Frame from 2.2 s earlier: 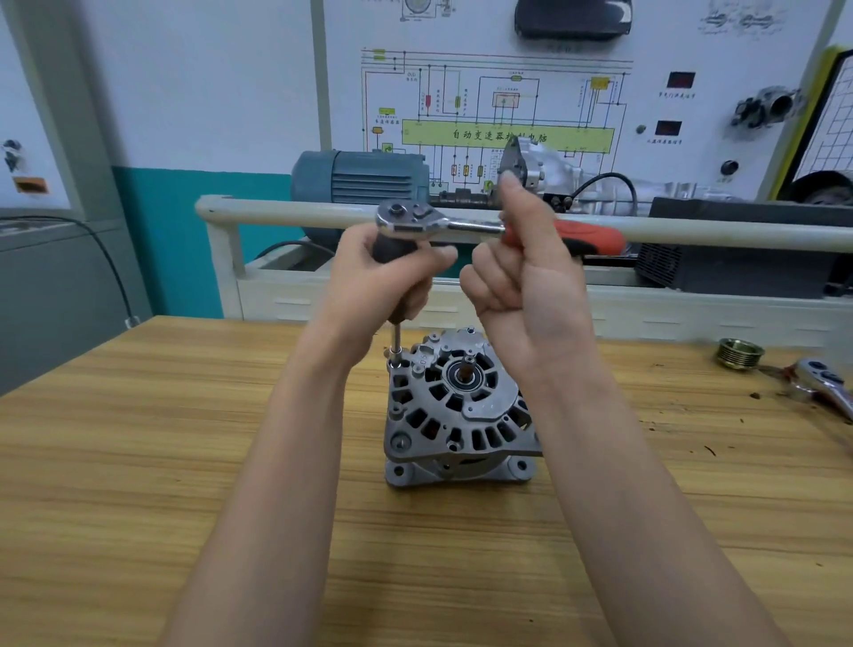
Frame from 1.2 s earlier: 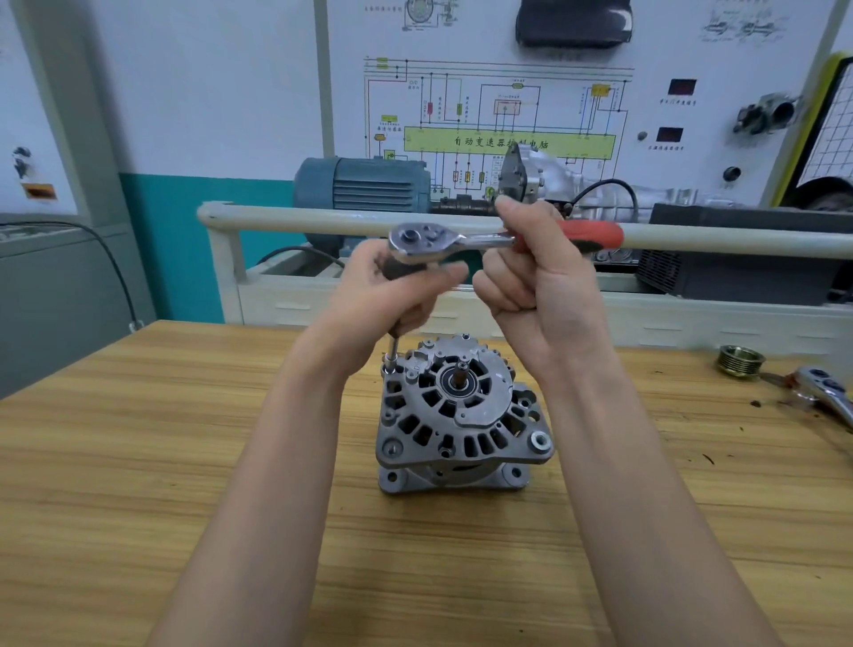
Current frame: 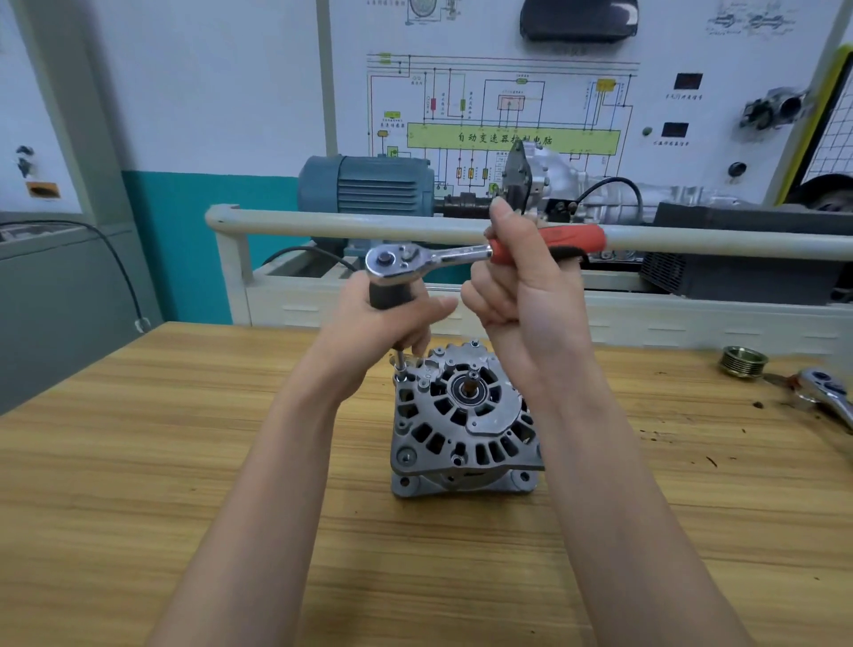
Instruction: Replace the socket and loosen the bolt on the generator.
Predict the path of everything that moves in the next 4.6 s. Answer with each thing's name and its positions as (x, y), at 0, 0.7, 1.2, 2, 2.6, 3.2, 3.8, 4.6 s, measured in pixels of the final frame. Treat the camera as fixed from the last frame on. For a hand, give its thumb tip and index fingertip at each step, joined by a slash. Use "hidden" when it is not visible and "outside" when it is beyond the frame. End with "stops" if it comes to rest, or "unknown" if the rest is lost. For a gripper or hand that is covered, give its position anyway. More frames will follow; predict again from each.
ratchet wrench with red and black handle: (488, 251) (485, 254) (459, 261) (495, 263) (496, 257) (486, 262) (495, 257) (500, 268)
socket driver with black grip: (395, 317) (396, 319) (378, 306) (402, 332) (399, 319) (394, 319) (400, 311) (406, 330)
left hand: (458, 303)/(415, 327) (455, 293)/(426, 325) (419, 260)/(401, 284) (464, 330)/(430, 346) (461, 312)/(426, 334) (455, 301)/(422, 329) (453, 295)/(418, 321) (472, 327)/(426, 341)
right hand: (484, 208)/(507, 247) (496, 204)/(495, 247) (435, 232)/(471, 261) (491, 215)/(504, 252) (491, 214)/(511, 254) (477, 217)/(507, 261) (484, 214)/(522, 257) (491, 229)/(535, 268)

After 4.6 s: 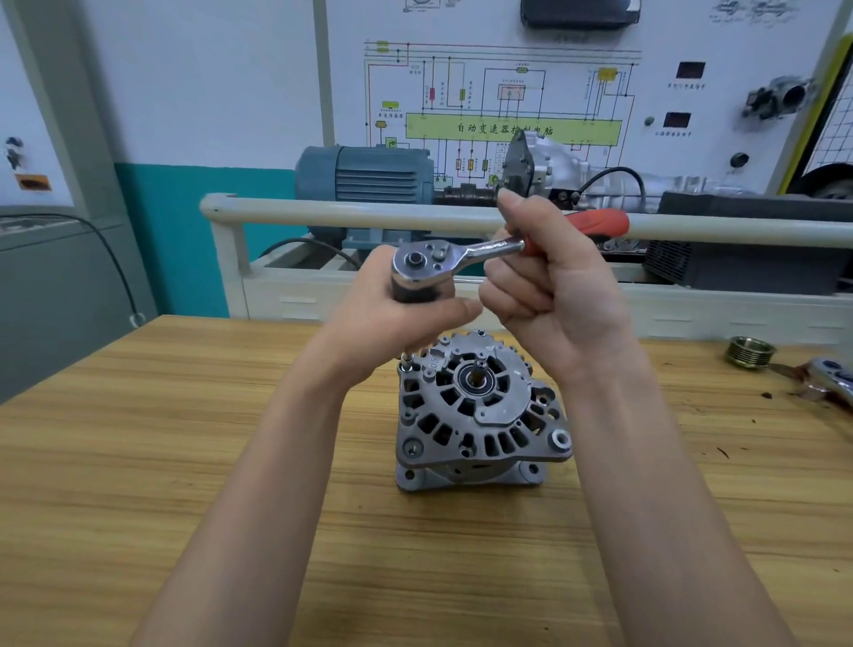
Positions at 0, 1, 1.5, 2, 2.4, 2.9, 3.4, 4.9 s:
ratchet wrench with red and black handle: (513, 245) (499, 245) (514, 241) (507, 242) (503, 242) (500, 241) (526, 220) (534, 198)
socket driver with black grip: (413, 312) (394, 296) (402, 296) (394, 298) (393, 299) (394, 296) (422, 278) (419, 276)
left hand: (483, 309)/(435, 324) (438, 250)/(421, 267) (453, 258)/(433, 290) (439, 256)/(419, 285) (438, 253)/(419, 274) (439, 247)/(421, 263) (474, 240)/(465, 250) (461, 219)/(456, 237)
right hand: (504, 202)/(550, 245) (467, 229)/(511, 238) (489, 207)/(543, 243) (483, 208)/(531, 243) (478, 207)/(529, 242) (480, 207)/(526, 245) (538, 173)/(537, 217) (541, 182)/(511, 190)

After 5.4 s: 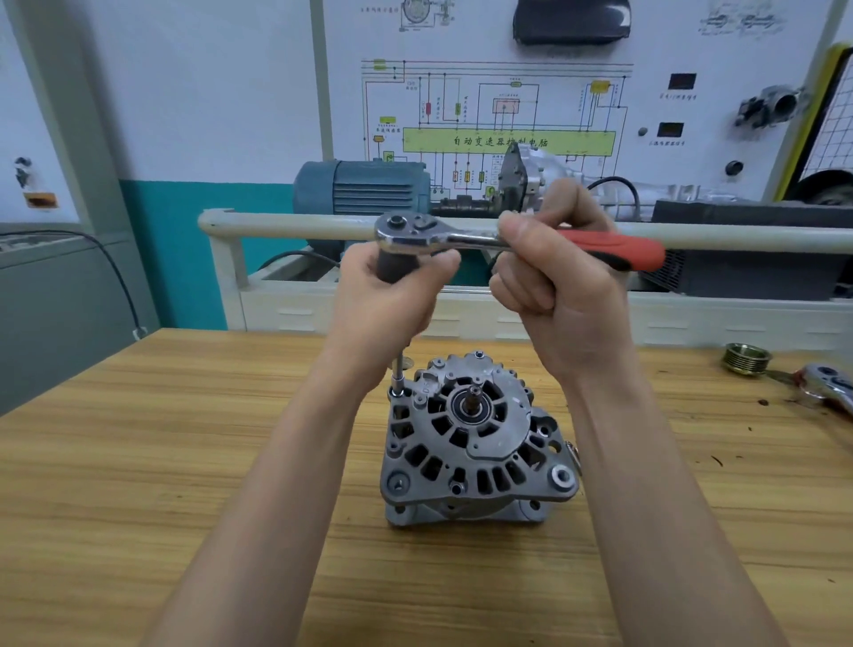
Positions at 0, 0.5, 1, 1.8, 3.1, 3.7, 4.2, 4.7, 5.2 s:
ratchet wrench with red and black handle: (514, 243) (520, 245) (520, 237) (510, 242) (503, 238) (503, 241) (499, 246) (447, 206) (487, 232)
socket driver with black grip: (397, 300) (422, 320) (417, 307) (398, 304) (390, 302) (393, 300) (388, 297) (369, 301) (382, 297)
left hand: (449, 261)/(420, 288) (492, 325)/(448, 339) (485, 307)/(440, 322) (452, 265)/(413, 293) (449, 259)/(409, 289) (452, 263)/(411, 292) (436, 248)/(410, 278) (434, 265)/(391, 286) (443, 257)/(413, 278)
right hand: (498, 227)/(545, 247) (522, 192)/(531, 232) (512, 200)/(540, 236) (493, 205)/(540, 255) (491, 201)/(542, 253) (491, 204)/(540, 254) (479, 205)/(522, 256) (428, 183)/(480, 204) (468, 206)/(519, 241)

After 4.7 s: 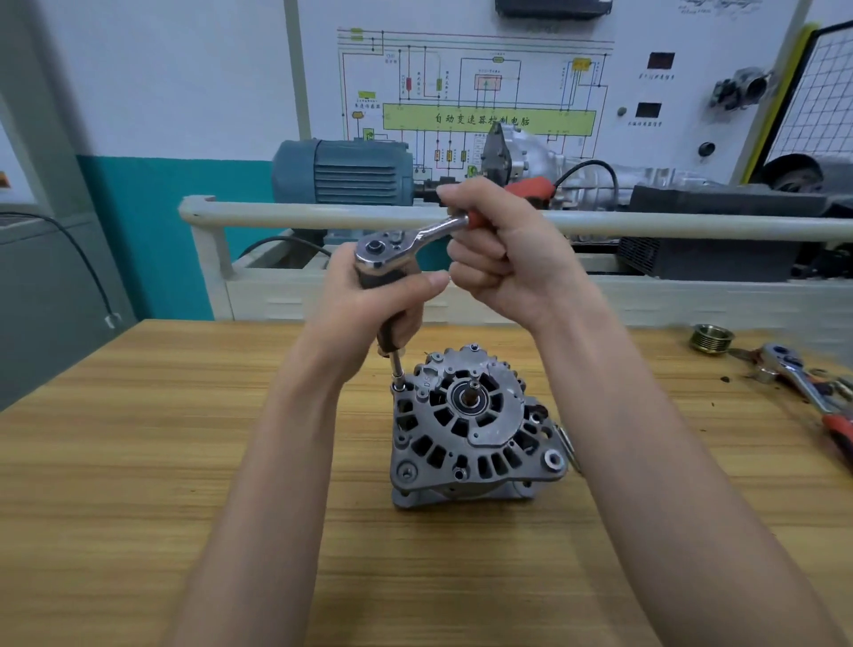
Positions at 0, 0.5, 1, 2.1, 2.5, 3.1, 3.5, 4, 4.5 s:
ratchet wrench with red and black handle: (456, 223) (494, 248) (485, 270) (475, 227) (480, 225) (488, 240) (488, 252) (486, 234) (471, 224)
socket driver with black grip: (386, 315) (395, 307) (392, 306) (394, 304) (395, 302) (397, 306) (396, 307) (408, 311) (402, 312)
left hand: (446, 280)/(407, 301) (451, 268)/(425, 291) (432, 262)/(411, 281) (450, 276)/(408, 301) (455, 284)/(417, 305) (449, 278)/(419, 299) (435, 268)/(417, 289) (471, 292)/(428, 315) (461, 297)/(419, 318)
right hand: (436, 198)/(489, 224) (474, 222)/(524, 258) (465, 237)/(501, 279) (456, 202)/(496, 233) (462, 204)/(510, 233) (467, 216)/(520, 250) (470, 226)/(511, 261) (466, 210)/(515, 238) (451, 202)/(506, 230)

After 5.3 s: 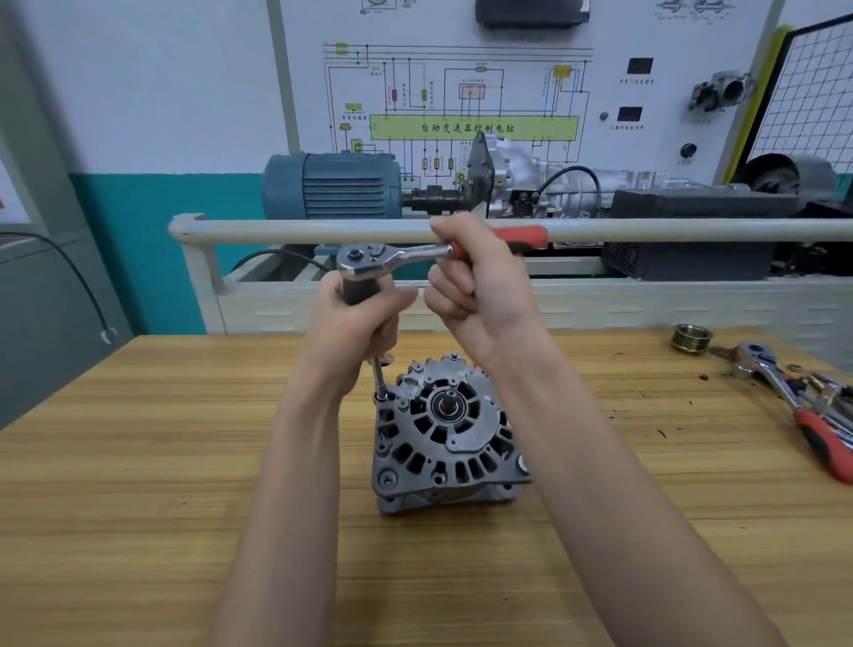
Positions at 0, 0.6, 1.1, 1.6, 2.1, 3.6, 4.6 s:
ratchet wrench with red and black handle: (444, 249) (447, 248) (435, 248) (445, 250) (453, 273) (431, 240) (448, 262)
left hand: (421, 294)/(382, 322) (433, 307)/(386, 329) (431, 318)/(387, 342) (413, 285)/(383, 313) (400, 279)/(380, 300) (423, 307)/(381, 326) (397, 279)/(377, 299)
right hand: (429, 228)/(472, 255) (427, 227)/(475, 255) (419, 226)/(468, 250) (425, 228)/(466, 255) (432, 248)/(465, 278) (415, 218)/(461, 242) (428, 237)/(463, 271)

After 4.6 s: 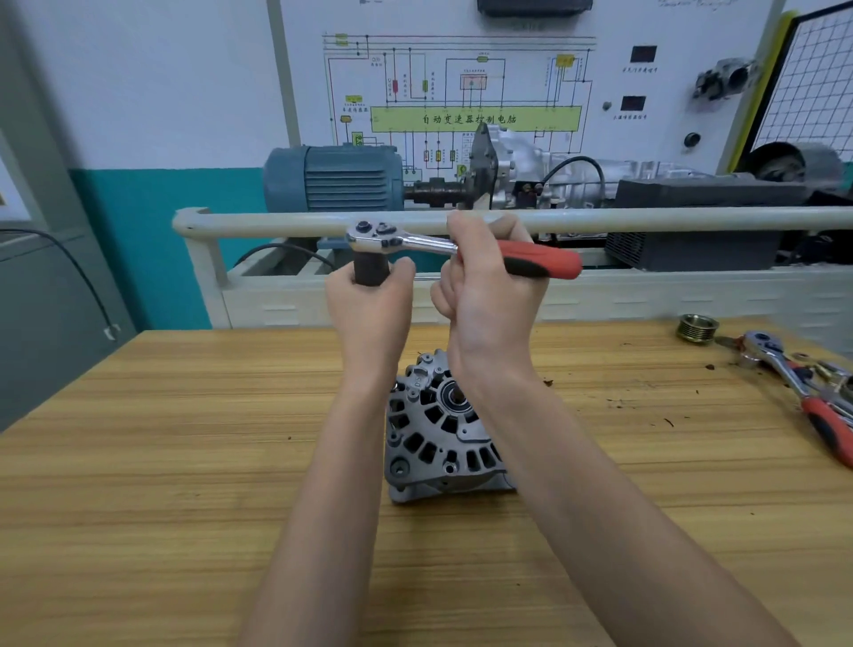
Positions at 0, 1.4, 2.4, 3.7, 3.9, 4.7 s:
ratchet wrench with red and black handle: (461, 249) (462, 238) (458, 236) (462, 242) (473, 265) (465, 236)
left hand: (407, 269)/(388, 288) (422, 275)/(396, 294) (422, 283)/(394, 304) (421, 276)/(397, 303) (421, 265)/(408, 289) (437, 293)/(403, 311)
right hand: (440, 225)/(476, 258) (442, 216)/(483, 245) (438, 212)/(475, 239) (444, 220)/(481, 249) (450, 235)/(486, 272) (446, 213)/(488, 238)

